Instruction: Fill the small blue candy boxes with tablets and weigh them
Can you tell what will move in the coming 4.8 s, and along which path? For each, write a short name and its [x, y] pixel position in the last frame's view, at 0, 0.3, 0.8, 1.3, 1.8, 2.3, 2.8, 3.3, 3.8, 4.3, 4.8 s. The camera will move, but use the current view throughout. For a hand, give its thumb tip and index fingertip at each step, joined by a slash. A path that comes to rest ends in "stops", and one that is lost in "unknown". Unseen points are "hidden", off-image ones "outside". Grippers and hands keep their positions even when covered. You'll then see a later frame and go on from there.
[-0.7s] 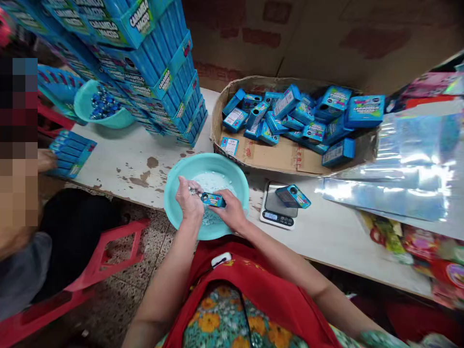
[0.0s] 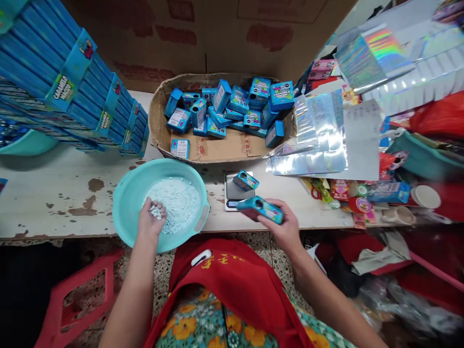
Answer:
small blue candy box: [261, 209] [285, 202] [284, 203] [284, 203] [284, 203] [284, 203] [284, 203] [284, 203] [284, 203] [264, 186] [247, 184]
small blue candy box: [246, 181] [246, 181] [245, 180] [182, 204] [212, 193] [245, 184] [245, 185] [245, 185] [245, 185] [173, 180] [103, 187]
left hand: [155, 199]/[158, 204] [157, 196]/[160, 199] [161, 196]/[164, 203] [131, 187]/[147, 200] [138, 190]/[151, 198] [174, 219]/[173, 214] [176, 217]/[176, 212] [169, 212]/[175, 205] [226, 191]/[228, 178] [175, 185]/[167, 171] [114, 186]/[99, 187]
right hand: [259, 218]/[265, 204] [284, 204]/[293, 201] [241, 185]/[247, 177] [172, 216]/[174, 203] [206, 200]/[210, 188] [244, 188]/[247, 179] [263, 206]/[266, 198] [270, 220]/[272, 213] [281, 221]/[291, 220] [265, 192]/[273, 183] [275, 191]/[282, 182]

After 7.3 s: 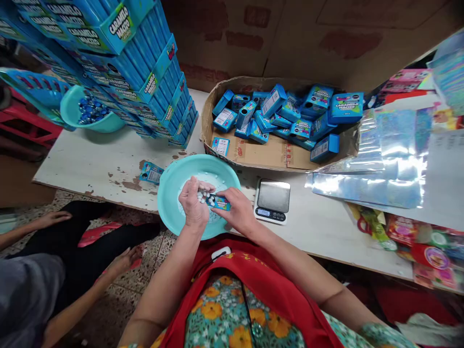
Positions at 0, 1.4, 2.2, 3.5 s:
small blue candy box: [217, 202] [282, 194] [282, 194] [212, 191]
left hand: [195, 178]/[203, 190] [197, 215]/[199, 204] [206, 216]/[206, 208] [186, 195]/[187, 191]
right hand: [212, 210]/[215, 198] [330, 229]/[334, 225] [311, 219]/[317, 212] [203, 203]/[206, 190]

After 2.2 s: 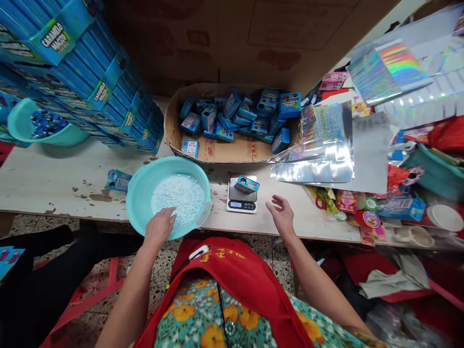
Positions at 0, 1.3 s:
small blue candy box: [246, 186] [176, 189]
left hand: [175, 215]/[176, 208] [148, 195]/[150, 192]
right hand: [268, 203]/[275, 196] [162, 200]/[166, 188]

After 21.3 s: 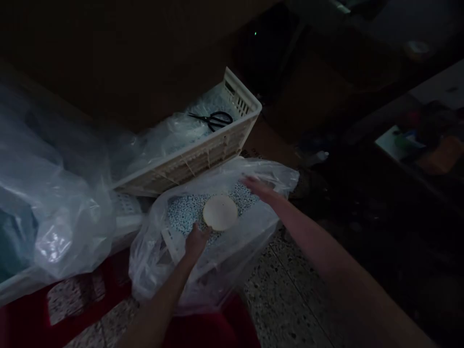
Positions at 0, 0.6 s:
small white bowl: [220, 212] [246, 288]
left hand: [211, 231]/[205, 231] [219, 285]/[221, 270]
right hand: [238, 183]/[240, 178] [271, 298]/[265, 268]

